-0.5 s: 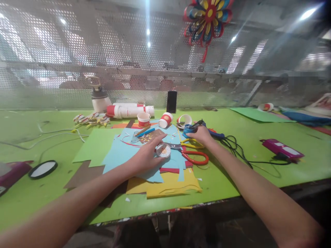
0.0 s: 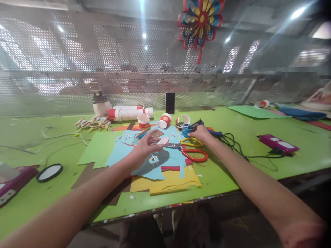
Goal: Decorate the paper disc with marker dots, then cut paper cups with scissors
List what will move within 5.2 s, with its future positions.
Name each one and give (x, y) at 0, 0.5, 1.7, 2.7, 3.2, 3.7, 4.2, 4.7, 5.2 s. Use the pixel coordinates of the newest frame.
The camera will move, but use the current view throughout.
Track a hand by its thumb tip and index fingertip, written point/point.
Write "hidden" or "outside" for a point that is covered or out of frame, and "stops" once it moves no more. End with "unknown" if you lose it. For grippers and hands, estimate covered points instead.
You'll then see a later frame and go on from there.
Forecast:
dotted paper cup base disc: (163, 142) (159, 136) (165, 143) (164, 140) stops
left hand: (165, 145)/(158, 131) (158, 139)/(158, 127) (166, 150)/(168, 128) (166, 149)/(162, 127) (165, 148)/(164, 131) stops

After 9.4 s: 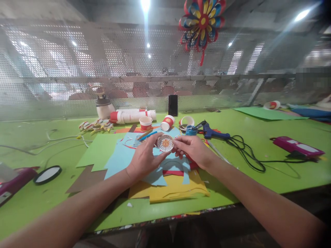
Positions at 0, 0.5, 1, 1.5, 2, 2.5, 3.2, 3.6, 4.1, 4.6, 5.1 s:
dotted paper cup base disc: (165, 143) (165, 141) (164, 140) (165, 140) (164, 143) (161, 144) (159, 144) (159, 143) (163, 145) (171, 140) (173, 142)
left hand: (168, 152)/(163, 135) (166, 149)/(163, 133) (165, 148)/(163, 132) (166, 150)/(164, 131) (169, 148)/(165, 131) (167, 148)/(162, 131) (164, 149)/(164, 136) (167, 148)/(160, 125) (172, 153)/(164, 126) (171, 155)/(168, 133) (170, 152)/(167, 136)
right hand: (171, 142)/(172, 147) (172, 143)/(171, 146) (171, 146)/(170, 146) (170, 149)/(170, 147) (167, 152)/(165, 150) (164, 158)/(163, 157) (168, 152)/(166, 149) (169, 145)/(167, 153) (167, 146)/(167, 152) (176, 136)/(174, 140) (178, 135)/(176, 140)

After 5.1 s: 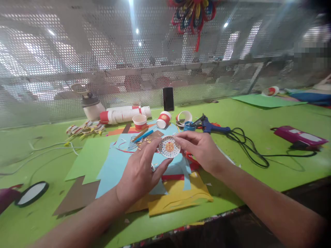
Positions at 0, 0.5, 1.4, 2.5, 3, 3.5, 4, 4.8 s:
dotted paper cup base disc: (170, 147) (169, 146) (163, 146) (152, 145) (152, 145) (154, 148) (155, 142) (142, 141)
scissors with red and yellow handles: (190, 158) (190, 158) (190, 158) (190, 158) (190, 158) (190, 158) (190, 158) (185, 152)
left hand: (168, 159)/(163, 140) (167, 159)/(163, 140) (164, 157)/(161, 135) (158, 148)/(152, 138) (158, 149)/(150, 140) (159, 151)/(152, 144) (160, 146)/(155, 138) (146, 147)/(145, 133)
right hand: (175, 139)/(173, 144) (174, 140)/(171, 142) (167, 152)/(169, 151) (171, 142)/(171, 147) (211, 140)/(212, 145) (225, 151)/(225, 157) (236, 141)/(234, 139) (201, 155)/(185, 146)

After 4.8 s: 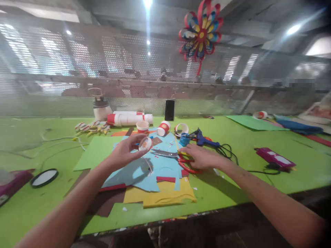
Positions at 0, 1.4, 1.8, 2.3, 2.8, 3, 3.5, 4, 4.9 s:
scissors with red and yellow handles: (179, 157) (182, 164) (183, 165) (184, 166) (185, 167) (185, 167) (184, 168) (186, 163) (186, 166)
left hand: (148, 149)/(148, 138) (144, 150)/(148, 137) (144, 152)/(148, 137) (144, 153)/(149, 139) (144, 154)/(149, 141) (145, 154)/(149, 142) (145, 155)/(148, 144) (143, 153)/(147, 139) (145, 157)/(153, 143)
right hand: (192, 163)/(179, 154) (184, 175)/(177, 169) (183, 178)/(177, 169) (184, 179)/(179, 170) (184, 179)/(181, 176) (184, 179)/(182, 178) (182, 178)/(181, 176) (184, 167)/(182, 171) (185, 175)/(183, 179)

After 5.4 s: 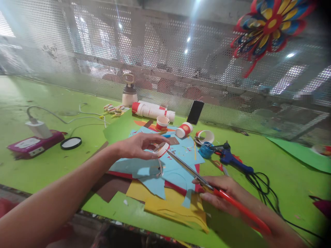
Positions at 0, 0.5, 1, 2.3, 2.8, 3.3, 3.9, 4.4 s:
dotted paper cup base disc: (161, 149) (160, 149) (160, 138) (166, 145) stops
left hand: (160, 157)/(171, 145) (159, 158)/(169, 146) (163, 146)/(165, 124) (170, 154)/(169, 138) stops
right hand: (201, 195)/(194, 192) (201, 196)/(200, 200) (202, 181)/(194, 179) (194, 186)/(190, 179) (195, 185)/(190, 174) stops

